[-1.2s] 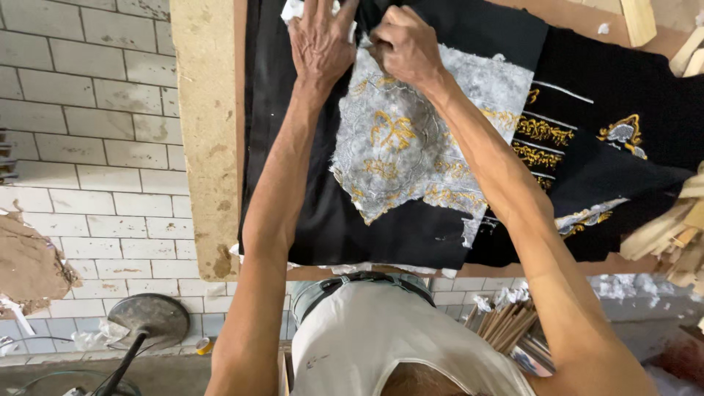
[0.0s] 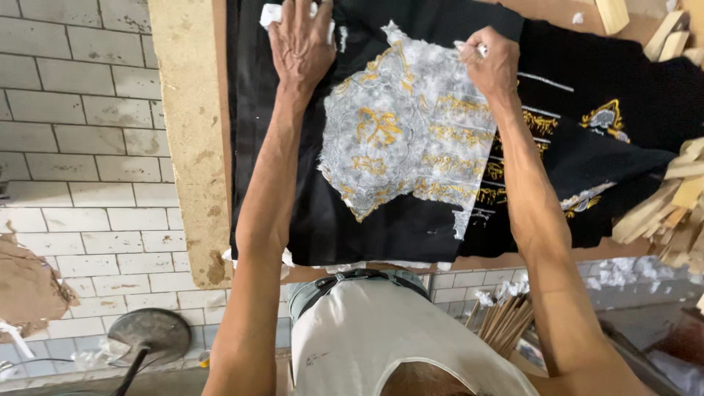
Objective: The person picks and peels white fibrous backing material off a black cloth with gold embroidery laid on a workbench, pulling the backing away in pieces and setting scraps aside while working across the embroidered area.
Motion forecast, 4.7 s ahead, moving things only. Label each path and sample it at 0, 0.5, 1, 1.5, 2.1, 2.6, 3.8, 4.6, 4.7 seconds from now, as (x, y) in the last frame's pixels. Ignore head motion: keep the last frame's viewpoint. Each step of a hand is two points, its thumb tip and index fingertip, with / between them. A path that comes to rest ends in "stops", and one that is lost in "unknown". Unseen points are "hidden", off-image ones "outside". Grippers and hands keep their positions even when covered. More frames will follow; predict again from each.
crumpled wad of white backing: (273, 15) (327, 79) (319, 33) (319, 31) (320, 31) (320, 31) (314, 31) (349, 58) (349, 57)
torn strip of white backing: (442, 66) (442, 66) (442, 66) (442, 66) (442, 66) (442, 66) (478, 70) (495, 79) (538, 75)
left hand: (327, 23)/outside (370, 97)/(371, 77) (364, 45)/(372, 14) (373, 49)/(375, 17) (375, 48)/(374, 16) (374, 48)/(374, 15) (367, 47)/(369, 14) (401, 96)/(401, 64) (400, 97)/(403, 63)
right hand: (456, 37)/(462, 41) (391, 90)/(382, 83) (378, 34)/(386, 32) (425, 48)/(424, 46) (404, 53)/(415, 56) (407, 39)/(402, 47) (470, 80)/(475, 94) (456, 68)/(456, 70) (490, 64)/(494, 63)

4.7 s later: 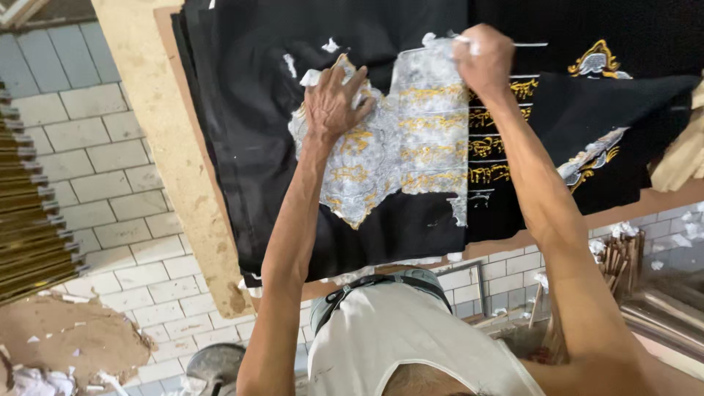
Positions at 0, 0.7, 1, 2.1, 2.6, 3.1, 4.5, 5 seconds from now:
crumpled wad of white backing: (311, 78) (313, 74) (331, 72) (328, 74) (328, 74) (326, 77) (382, 179) (382, 191)
torn strip of white backing: (469, 46) (495, 41) (457, 46) (519, 47) (534, 40) (534, 47) (605, 185) (604, 210)
left hand: (370, 101)/(363, 68) (371, 102)/(362, 56) (382, 94)/(379, 58) (380, 95)/(381, 56) (378, 97)/(381, 64) (376, 101)/(378, 69) (391, 167)/(395, 158) (386, 182)/(390, 172)
right hand: (449, 44)/(453, 41) (477, 48)/(487, 51) (423, 62)/(440, 60) (498, 47)/(499, 50) (483, 32)/(483, 46) (462, 50)/(468, 58) (503, 81)/(519, 75) (503, 95)/(522, 90)

